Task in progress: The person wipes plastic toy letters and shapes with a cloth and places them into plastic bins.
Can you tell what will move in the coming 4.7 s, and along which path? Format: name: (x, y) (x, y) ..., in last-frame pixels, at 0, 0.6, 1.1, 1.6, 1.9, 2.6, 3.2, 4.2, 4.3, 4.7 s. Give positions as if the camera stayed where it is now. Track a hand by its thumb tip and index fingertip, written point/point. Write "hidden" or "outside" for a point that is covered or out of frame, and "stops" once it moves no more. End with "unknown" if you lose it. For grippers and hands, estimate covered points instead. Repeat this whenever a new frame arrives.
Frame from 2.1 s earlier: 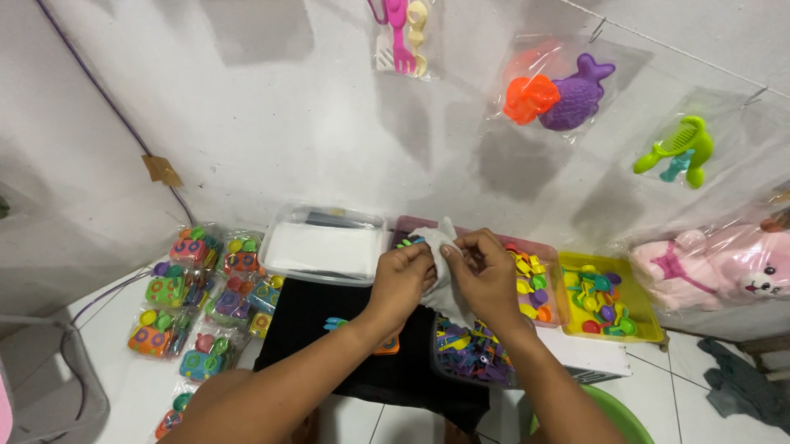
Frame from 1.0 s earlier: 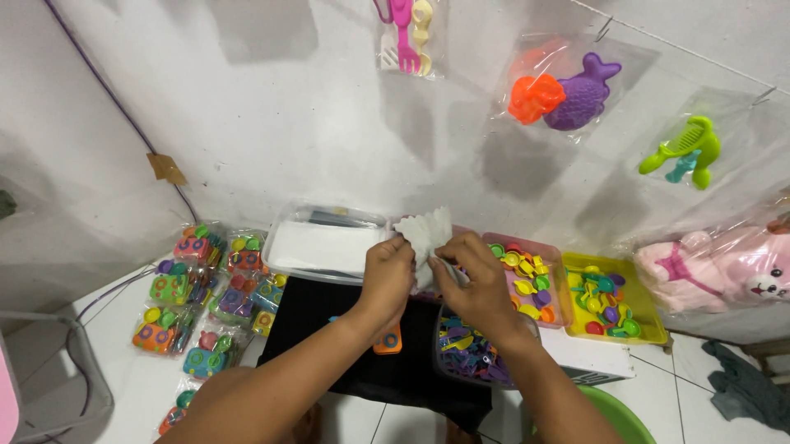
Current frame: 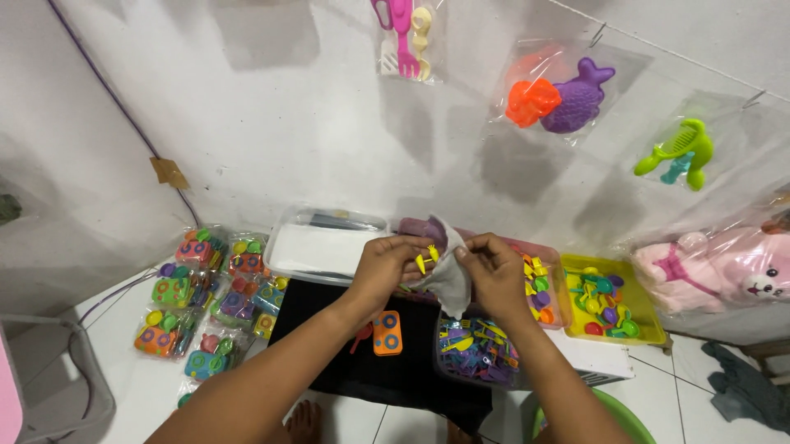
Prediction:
purple and white cloth: (448, 265) (456, 273) (515, 250) (512, 246) (493, 253) (480, 279) (537, 245) (551, 239) stops
small yellow plastic toy piece: (427, 258) (436, 268) (361, 309) (358, 307) (356, 306) stops
left hand: (421, 252)/(433, 243) (432, 260)/(447, 256) (369, 299)/(370, 299) (376, 303)/(372, 301) (470, 253)/(471, 254) (477, 248)/(485, 245) (469, 318)/(470, 317) (494, 348)/(492, 345) (501, 352)/(495, 353) (509, 344)/(503, 340)
right hand: (458, 248)/(461, 245) (475, 237)/(475, 240) (570, 210)/(512, 209) (528, 242)/(523, 236) (511, 249)/(505, 246) (494, 247)/(483, 245) (578, 227)/(561, 216) (589, 221)/(573, 212) (582, 219)/(567, 210) (590, 223)/(575, 213)

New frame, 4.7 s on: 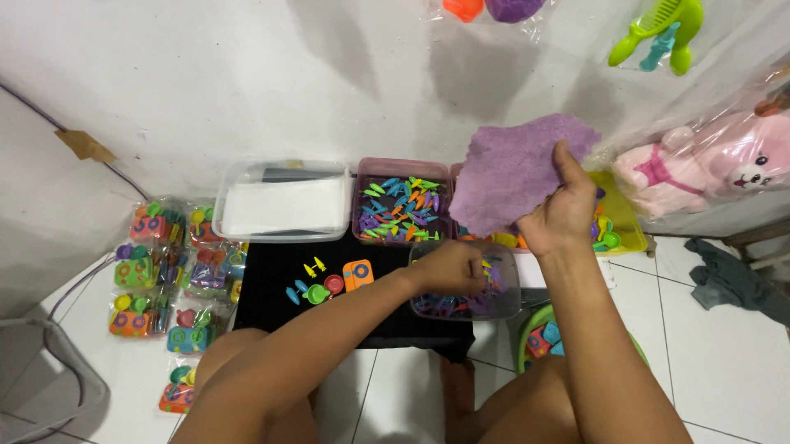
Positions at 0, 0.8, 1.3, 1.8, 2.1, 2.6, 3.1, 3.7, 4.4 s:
purple and white cloth: (516, 170) (386, 174) (373, 161) (383, 177) (387, 177) (415, 169) (383, 177) (387, 179) (381, 173)
purple plastic toy utensil set: hidden hidden (369, 184) (376, 186) (380, 187) (387, 188) hidden hidden hidden
left hand: (484, 285)/(478, 281) (390, 171)/(385, 176) (371, 164)/(363, 165) (377, 175)/(363, 173) (383, 183)/(371, 178) (382, 175)/(389, 162) (391, 184)/(392, 167) (382, 172)/(398, 184) (372, 187)/(368, 195)
right hand: (559, 143)/(542, 134) (409, 206)/(396, 164) (396, 201)/(374, 157) (409, 197)/(384, 163) (414, 191)/(397, 166) (445, 166)/(425, 166) (406, 206)/(391, 165) (411, 205)/(389, 157) (409, 222)/(387, 171)

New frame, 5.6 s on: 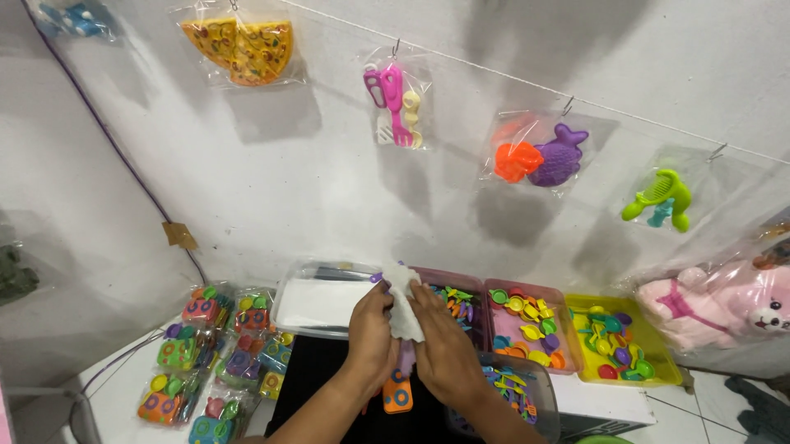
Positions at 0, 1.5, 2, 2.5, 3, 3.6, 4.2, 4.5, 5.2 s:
purple and white cloth: (402, 306) (419, 286) (417, 288) (413, 296) (414, 286) (431, 301) (412, 294) (412, 288) (414, 282)
purple plastic toy utensil set: (379, 280) (409, 300) hidden hidden hidden (415, 295) hidden hidden hidden
left hand: (396, 301)/(405, 283) (413, 293)/(428, 280) (419, 309)/(436, 292) (403, 288)/(417, 281) (397, 287)/(410, 286) (414, 291)/(421, 277) (416, 292)/(423, 276) (406, 261)/(417, 264) (399, 266)/(410, 264)
right hand: (419, 331)/(406, 294) (430, 313)/(424, 302) (435, 312)/(427, 282) (406, 329)/(408, 293) (410, 323)/(402, 284) (431, 293)/(426, 331) (429, 329)/(407, 289) (430, 322)/(413, 279) (421, 324)/(404, 278)

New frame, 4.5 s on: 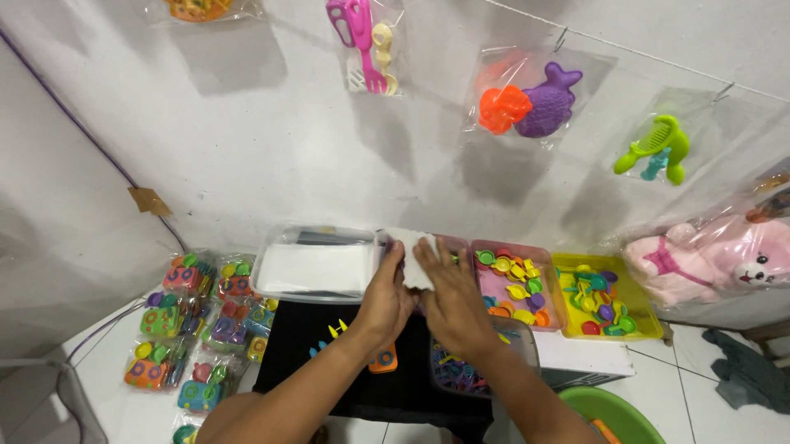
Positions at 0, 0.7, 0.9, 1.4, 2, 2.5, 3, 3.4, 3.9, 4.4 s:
purple and white cloth: (411, 257) (413, 251) (426, 256) (411, 258) (434, 261) (418, 266) (455, 273) (445, 274) (431, 266) (455, 273)
purple plastic toy utensil set: hidden hidden (413, 266) (398, 262) (418, 251) (408, 268) (416, 246) (413, 244) (408, 245) (421, 245)
left hand: (404, 229)/(415, 232) (397, 234)/(408, 231) (424, 253)/(428, 243) (413, 269)/(425, 247) (425, 268)/(423, 231) (410, 278)/(421, 240) (419, 260)/(413, 228) (421, 265)/(407, 225) (416, 262)/(397, 224) (439, 268)/(409, 221)
right hand: (431, 291)/(411, 247) (421, 294)/(403, 246) (436, 276)/(424, 246) (428, 285)/(418, 253) (438, 260)/(429, 288) (431, 278)/(417, 250) (475, 240)/(452, 244) (441, 271)/(446, 257) (449, 279)/(439, 259) (452, 270)/(455, 261)

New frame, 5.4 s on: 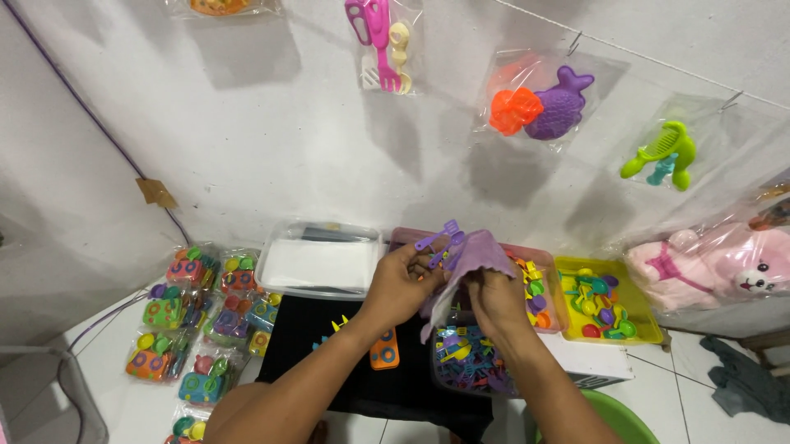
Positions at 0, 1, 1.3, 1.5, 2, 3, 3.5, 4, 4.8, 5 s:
purple and white cloth: (467, 265) (457, 279) (462, 265) (455, 273) (443, 275) (451, 267) (456, 266) (446, 278) (445, 276) (450, 273)
purple plastic toy utensil set: (439, 243) (441, 250) (432, 256) (425, 256) (409, 244) (423, 267) (429, 265) (427, 273) (422, 284) (427, 274)
left hand: (449, 275)/(442, 250) (441, 251)/(439, 248) (451, 256)/(449, 256) (447, 256)/(442, 263) (415, 231)/(421, 239) (441, 294)/(452, 290) (447, 287)/(451, 293) (438, 298)/(445, 305) (436, 293)/(440, 302) (424, 283)/(429, 293)
right hand: (457, 262)/(466, 248) (446, 263)/(453, 252) (447, 258)/(453, 250) (448, 257)/(454, 249) (435, 261)/(440, 255) (446, 281)/(439, 259) (455, 286)/(439, 269) (443, 287)/(438, 275) (440, 278)/(436, 269) (444, 274)/(443, 266)

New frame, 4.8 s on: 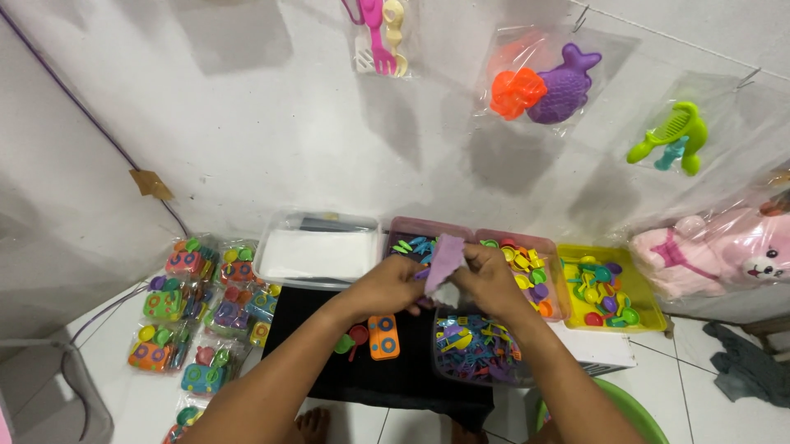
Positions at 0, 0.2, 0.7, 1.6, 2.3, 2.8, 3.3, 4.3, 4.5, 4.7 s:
purple and white cloth: (446, 265) (451, 262) (463, 255) (442, 283) (517, 265) (526, 267) (417, 274) (308, 328) (293, 308) (293, 308)
purple plastic toy utensil set: (422, 274) (426, 263) (431, 261) (421, 295) (372, 300) (359, 320) stops
left hand: (436, 282)/(441, 291) (424, 272)/(429, 282) (430, 272)/(440, 273) (420, 282)/(427, 279) (369, 298)/(366, 299) (371, 297)/(368, 293) (435, 270)/(438, 260) (329, 298)/(327, 299) (367, 286)/(354, 264) (374, 286)/(371, 279)
right hand: (440, 268)/(436, 259) (445, 264)/(443, 255) (467, 260)/(456, 249) (432, 253)/(442, 267) (477, 247)/(469, 238) (474, 257)/(469, 246) (416, 269)/(415, 255) (429, 267)/(426, 256) (428, 254)/(426, 247) (421, 255)/(421, 250)

